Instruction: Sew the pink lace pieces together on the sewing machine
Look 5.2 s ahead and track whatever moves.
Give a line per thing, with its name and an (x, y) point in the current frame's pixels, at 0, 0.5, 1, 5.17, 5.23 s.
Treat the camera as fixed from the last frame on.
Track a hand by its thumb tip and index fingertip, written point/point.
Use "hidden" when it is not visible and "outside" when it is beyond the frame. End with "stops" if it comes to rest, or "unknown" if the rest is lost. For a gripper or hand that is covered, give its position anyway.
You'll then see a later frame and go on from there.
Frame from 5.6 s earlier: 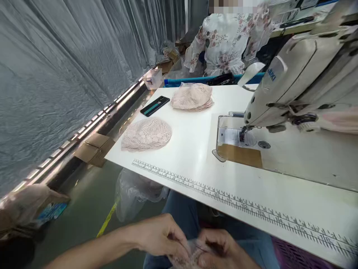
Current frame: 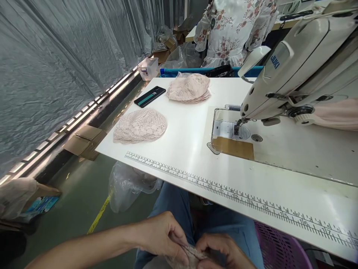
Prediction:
pink lace piece: (187, 257) (187, 253) (188, 257) (196, 260) (194, 258)
left hand: outside/(190, 262) outside/(190, 263) outside/(188, 266) (192, 267)/(207, 259) outside/(204, 258)

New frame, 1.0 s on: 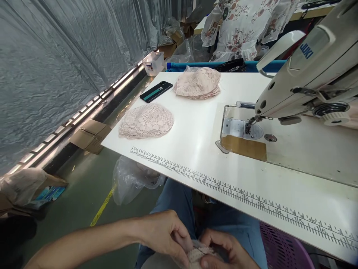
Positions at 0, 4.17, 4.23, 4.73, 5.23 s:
pink lace piece: (193, 256) (202, 259) (200, 257) (258, 254) (171, 102)
left hand: outside/(193, 264) (198, 266)/(214, 259) outside/(210, 258) (231, 243)/(210, 224) (204, 117)/(216, 126)

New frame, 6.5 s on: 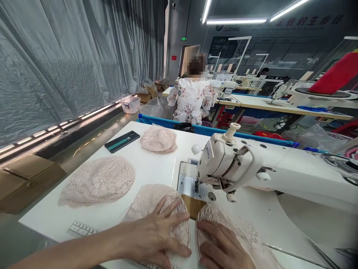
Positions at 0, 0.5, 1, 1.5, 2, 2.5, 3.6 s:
pink lace piece: (232, 238) (229, 232) (229, 230) (229, 229) (228, 229) (229, 231) (233, 233)
left hand: outside/(191, 256) (183, 248)/(184, 241) (180, 244)/(184, 244) (180, 243)/(185, 244) (182, 250)/(184, 244) (191, 250)/(185, 244) (193, 246)/(190, 248)
right hand: (201, 255)/(202, 248) (198, 252)/(197, 229) unknown

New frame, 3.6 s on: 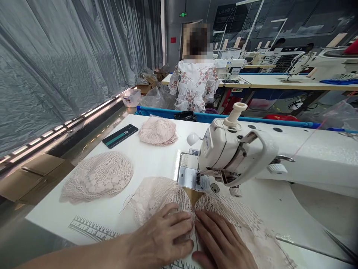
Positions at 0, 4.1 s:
left hand: (192, 242)/(190, 243) (190, 250)/(189, 235)

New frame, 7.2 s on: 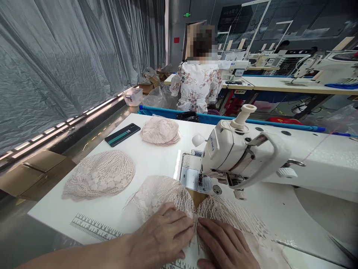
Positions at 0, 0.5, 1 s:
left hand: (190, 252)/(194, 233) (191, 241)/(190, 237) (188, 238)/(188, 240)

